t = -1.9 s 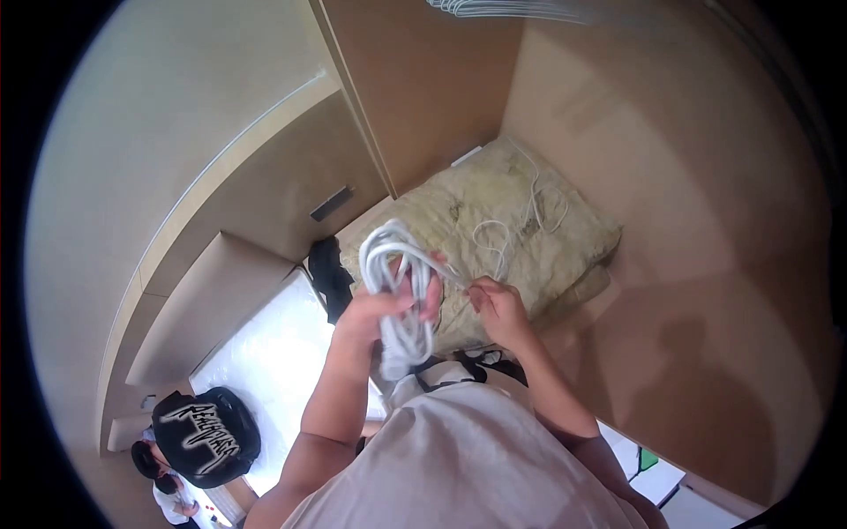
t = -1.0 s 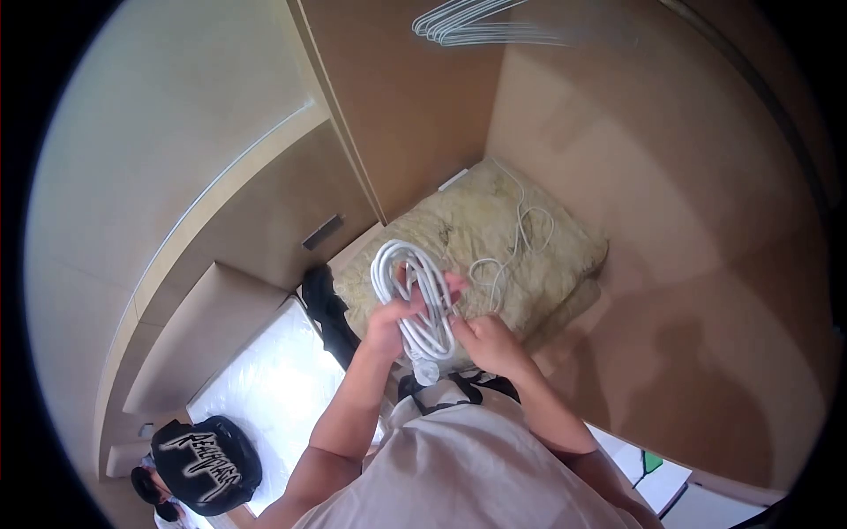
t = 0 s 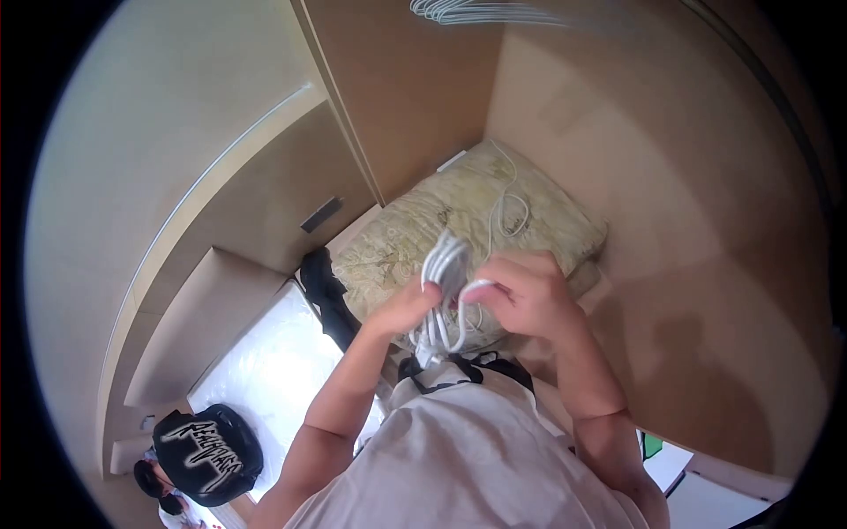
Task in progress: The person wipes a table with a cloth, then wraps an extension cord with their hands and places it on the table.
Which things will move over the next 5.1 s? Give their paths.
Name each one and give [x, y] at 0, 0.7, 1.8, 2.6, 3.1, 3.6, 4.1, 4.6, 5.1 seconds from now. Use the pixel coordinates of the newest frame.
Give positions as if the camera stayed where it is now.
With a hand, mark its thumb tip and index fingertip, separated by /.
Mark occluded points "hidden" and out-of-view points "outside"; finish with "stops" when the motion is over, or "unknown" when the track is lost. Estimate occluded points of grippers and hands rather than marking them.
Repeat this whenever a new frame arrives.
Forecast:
white extension cord with power strip: [443, 294] [380, 295] [403, 286] [403, 287] [340, 258] [328, 251] [362, 247] [428, 277] [429, 294]
left hand: [444, 288]/[457, 285] [368, 308]/[406, 262] [389, 283]/[415, 250] [387, 269]/[419, 250] [320, 240]/[347, 210] [302, 229]/[325, 214] [367, 224]/[374, 230] [421, 269]/[460, 265] [421, 290]/[476, 287]
right hand: [467, 293]/[486, 284] [464, 281]/[457, 279] [462, 334]/[466, 339] [441, 332]/[466, 339] [487, 296]/[488, 296] [503, 256]/[502, 247] [461, 254]/[455, 240] [434, 254]/[457, 198] [490, 217]/[491, 228]

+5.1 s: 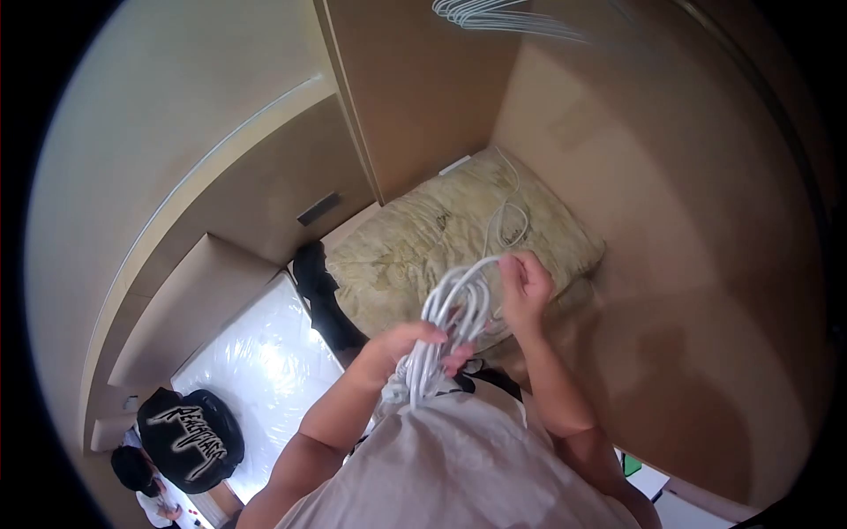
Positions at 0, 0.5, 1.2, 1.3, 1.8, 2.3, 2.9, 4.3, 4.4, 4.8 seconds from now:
white extension cord with power strip: [442, 331] [445, 343] [383, 294] [382, 292] [350, 284] [450, 329] [447, 334] [429, 300] [427, 303] [430, 307]
left hand: [441, 335]/[485, 328] [443, 364]/[479, 341] [363, 290]/[394, 255] [361, 287]/[392, 254] [358, 272]/[337, 248] [450, 308]/[459, 300] [444, 335]/[472, 316] [413, 297]/[446, 278] [414, 297]/[446, 281] [419, 301]/[441, 278]
right hand: [504, 261]/[503, 270] [475, 273]/[474, 275] [448, 332]/[449, 328] [449, 335]/[451, 335] [481, 334]/[487, 330] [456, 337]/[468, 303] [484, 287]/[491, 286] [465, 316]/[471, 296] [464, 320]/[469, 300] [458, 324]/[461, 309]

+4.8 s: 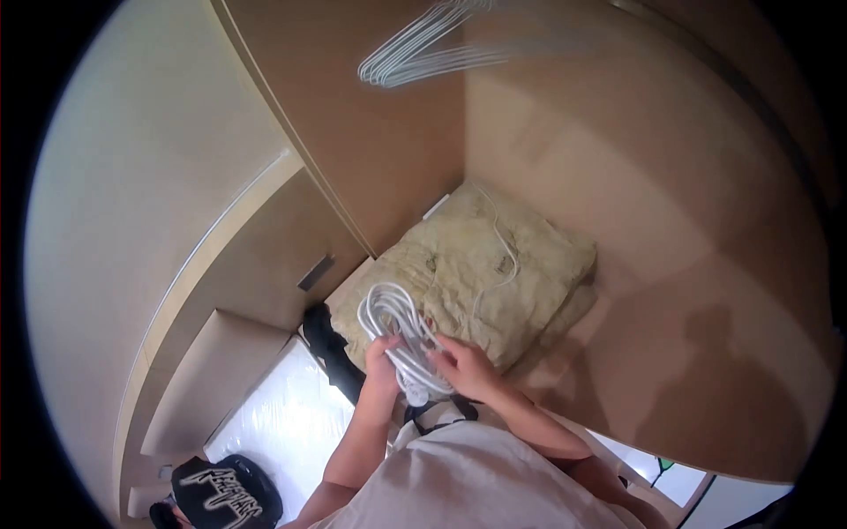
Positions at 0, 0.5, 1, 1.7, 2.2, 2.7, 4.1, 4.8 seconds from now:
white extension cord with power strip: [402, 343] [349, 320] [303, 305] [280, 342] [307, 323] [386, 345] [420, 378] [441, 363]
left hand: [389, 339]/[414, 314] [329, 314]/[349, 295] [288, 295]/[301, 280] [249, 330]/[278, 291] [285, 316]/[302, 289] [391, 333]/[393, 315] [398, 379]/[438, 340] [439, 362]/[451, 354]
right hand: [430, 354]/[434, 339] [459, 353]/[462, 351] [505, 343]/[511, 334] [529, 473]/[513, 462] [509, 389]/[514, 385] [467, 388]/[474, 377] [464, 338]/[460, 331] [448, 362]/[458, 355]

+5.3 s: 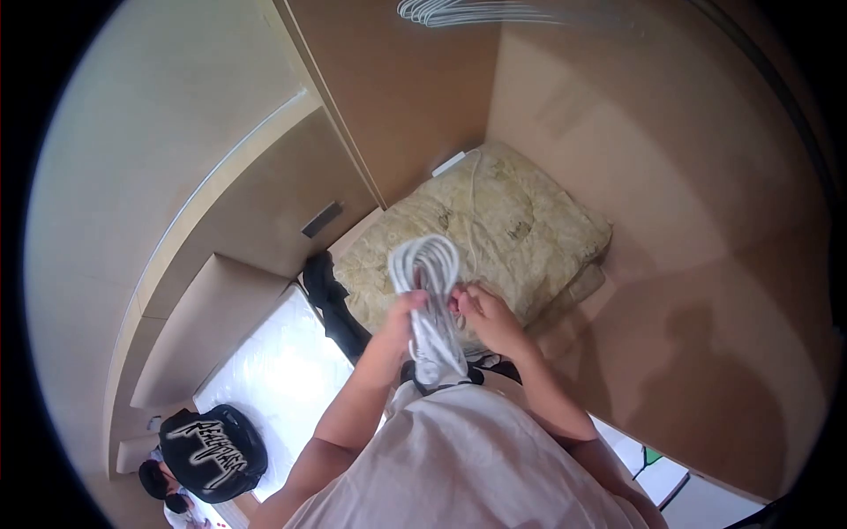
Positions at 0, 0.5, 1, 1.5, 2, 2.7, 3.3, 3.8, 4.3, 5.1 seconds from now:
white extension cord with power strip: [430, 307] [337, 334] [344, 297] [353, 282] [415, 305] [450, 355] [464, 352] [417, 295] [389, 283] [378, 276]
left hand: [421, 293]/[446, 286] [281, 335]/[322, 251] [295, 286]/[341, 244] [299, 274]/[343, 237] [431, 312]/[407, 262] [454, 358]/[481, 340] [467, 350]/[481, 328] [386, 276]/[424, 254] [356, 266]/[387, 250] [392, 267]/[364, 241]
right hand: [457, 302]/[457, 303] [483, 309]/[490, 305] [588, 387]/[590, 376] [495, 361]/[509, 366] [468, 354]/[480, 343] [456, 327]/[479, 289] [517, 266]/[513, 275] [483, 307]/[481, 296] [448, 316]/[444, 301] [476, 298]/[477, 288]

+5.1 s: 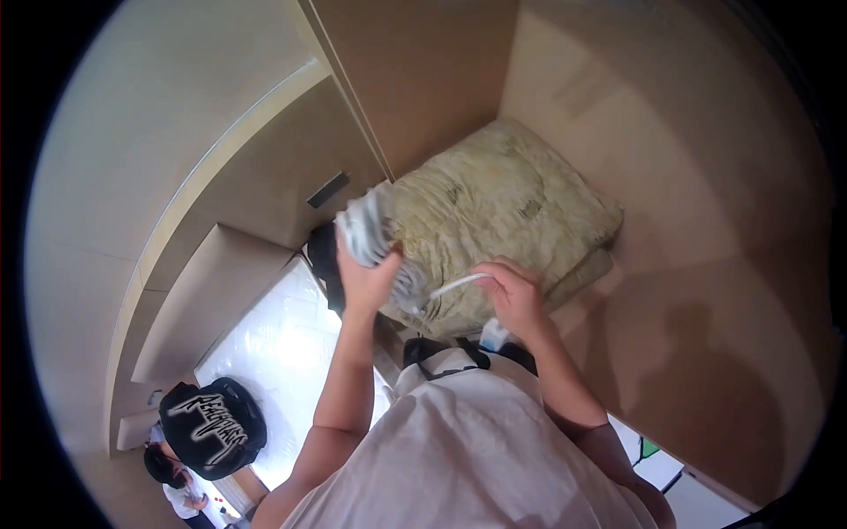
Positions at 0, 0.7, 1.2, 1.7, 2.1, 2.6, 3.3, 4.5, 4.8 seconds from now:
white extension cord with power strip: [381, 254] [502, 338] [515, 367] [576, 440] [626, 470] [666, 465] [672, 442] stops
left hand: [396, 246]/[369, 218] [513, 310]/[546, 318] [555, 375]/[577, 386] [597, 474]/[608, 466] [653, 499]/[658, 487] [682, 486]/[687, 474] [677, 458]/[692, 448] [671, 463]/[696, 445] [667, 457]/[693, 429]
right hand: [477, 281]/[479, 271] [524, 307]/[553, 292] [580, 393]/[560, 381] [600, 464]/[576, 460] [623, 497]/[608, 492] outside/[631, 526] [665, 467]/[680, 460] [667, 465]/[686, 460] [671, 466]/[693, 459]

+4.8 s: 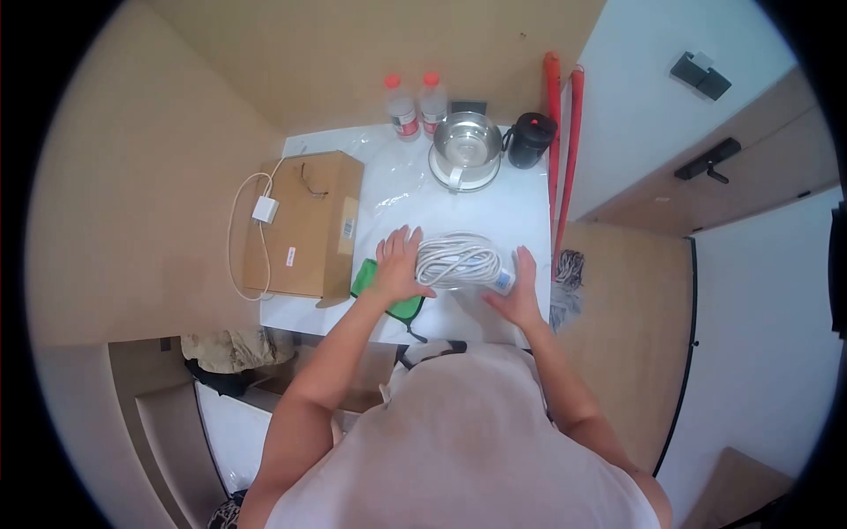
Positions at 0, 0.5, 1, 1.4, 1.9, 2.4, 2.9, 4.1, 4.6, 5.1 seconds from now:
white extension cord with power strip: [461, 262] [479, 229] [481, 226] [481, 226] [481, 226] [481, 226] [476, 226] [438, 204] [390, 192] [412, 245]
left hand: [435, 296]/[422, 232] [445, 261]/[437, 213] [425, 276]/[413, 243] [415, 299]/[411, 279] [408, 304]/[405, 287] [414, 306]/[411, 289] [415, 307]/[415, 294] [414, 258]/[401, 221] [336, 231]/[349, 221] [349, 246]/[353, 233]
right hand: [488, 293]/[517, 251] [504, 242]/[516, 213] [548, 239]/[558, 209] unknown

